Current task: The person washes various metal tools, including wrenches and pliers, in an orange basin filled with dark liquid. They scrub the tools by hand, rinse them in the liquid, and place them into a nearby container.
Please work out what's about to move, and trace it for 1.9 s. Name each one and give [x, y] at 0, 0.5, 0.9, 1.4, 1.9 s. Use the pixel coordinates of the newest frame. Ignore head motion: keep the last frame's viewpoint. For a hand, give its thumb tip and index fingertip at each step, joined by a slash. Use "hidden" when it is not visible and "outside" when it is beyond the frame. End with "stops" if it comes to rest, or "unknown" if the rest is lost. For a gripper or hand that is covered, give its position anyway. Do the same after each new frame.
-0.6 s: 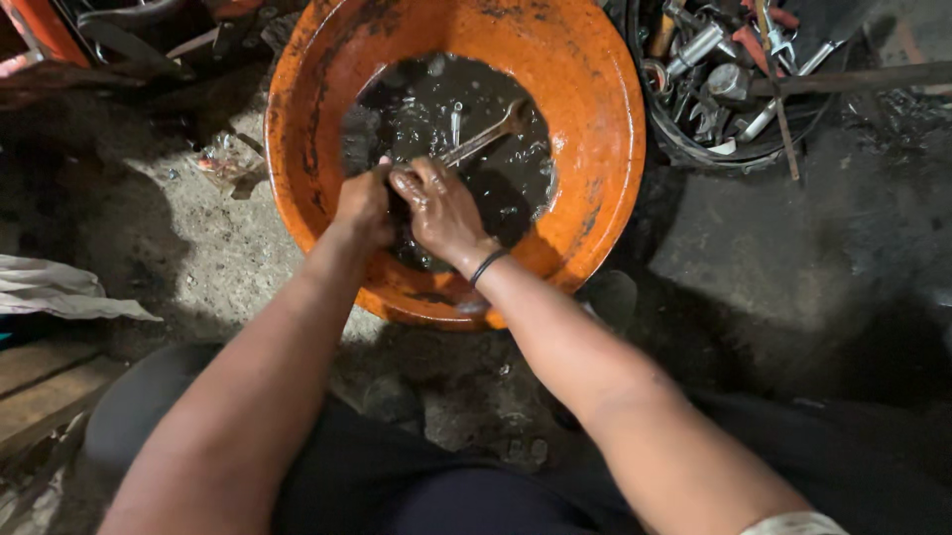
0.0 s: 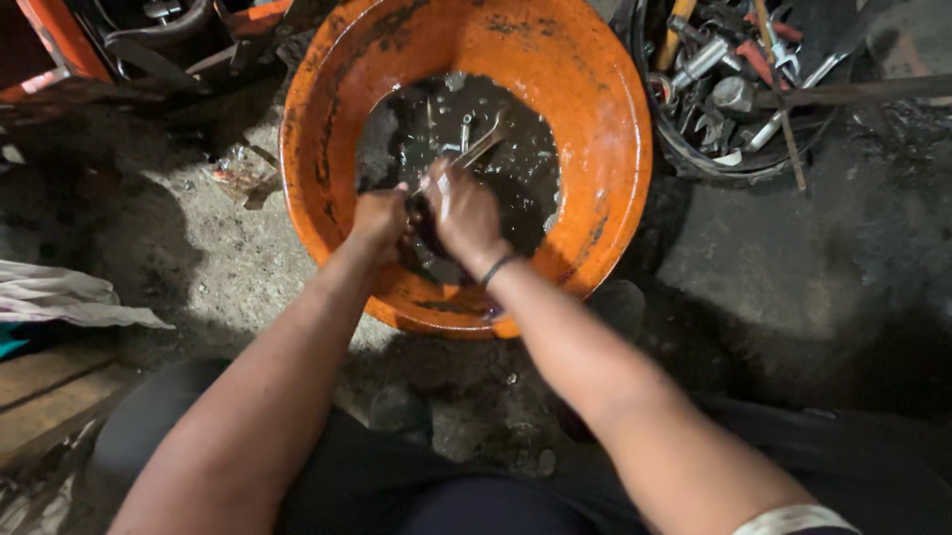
left hand: [400, 180]/[409, 201] [399, 178]/[401, 177] [404, 157]/[422, 191] [406, 161]/[413, 193] [402, 195]/[413, 208]
right hand: [442, 173]/[440, 160] [489, 218]/[500, 173] [475, 242]/[483, 220] [453, 181]/[448, 161] [456, 175]/[458, 167]

